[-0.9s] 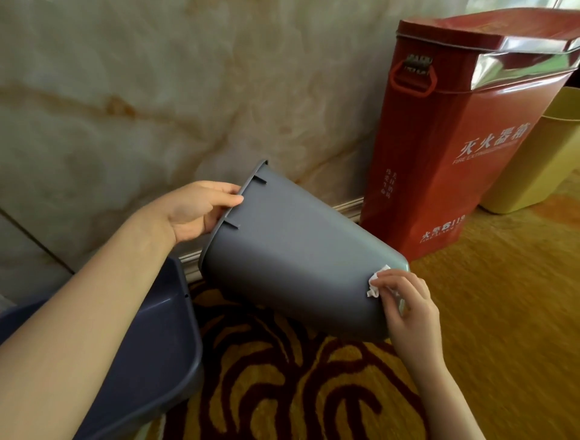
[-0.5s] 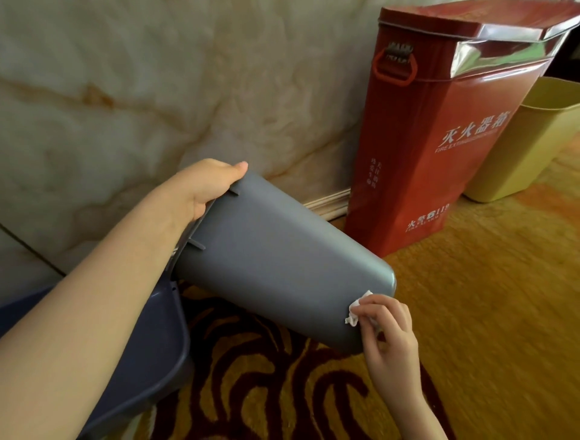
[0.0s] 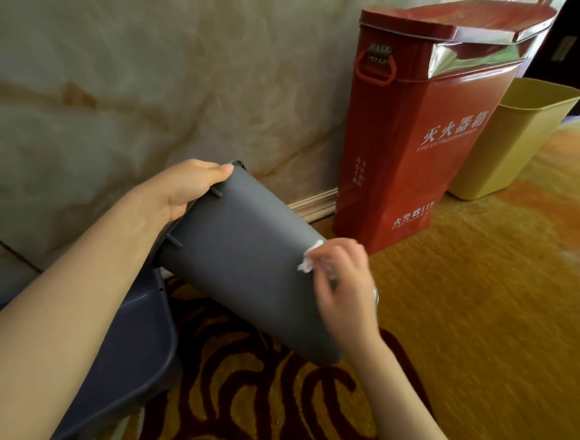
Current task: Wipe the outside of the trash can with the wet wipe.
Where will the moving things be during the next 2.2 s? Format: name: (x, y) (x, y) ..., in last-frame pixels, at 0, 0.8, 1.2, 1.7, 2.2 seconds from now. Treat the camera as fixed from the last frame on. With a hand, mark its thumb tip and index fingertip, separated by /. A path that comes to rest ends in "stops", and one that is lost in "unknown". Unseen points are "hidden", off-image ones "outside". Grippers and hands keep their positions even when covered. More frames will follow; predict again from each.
gray plastic trash can: (261, 260) (257, 261) (258, 261) (264, 265) (273, 280)
crumpled white wet wipe: (312, 258) (344, 293) (344, 274) (296, 313) (370, 239)
left hand: (233, 167)/(245, 183) (230, 167)/(238, 181) (232, 167)/(239, 184) (240, 184)/(246, 193) (230, 219)/(230, 217)
right hand: (321, 261)/(311, 258) (346, 298)/(340, 290) (353, 274)/(348, 269) (306, 312)/(299, 314) (376, 228)/(376, 213)

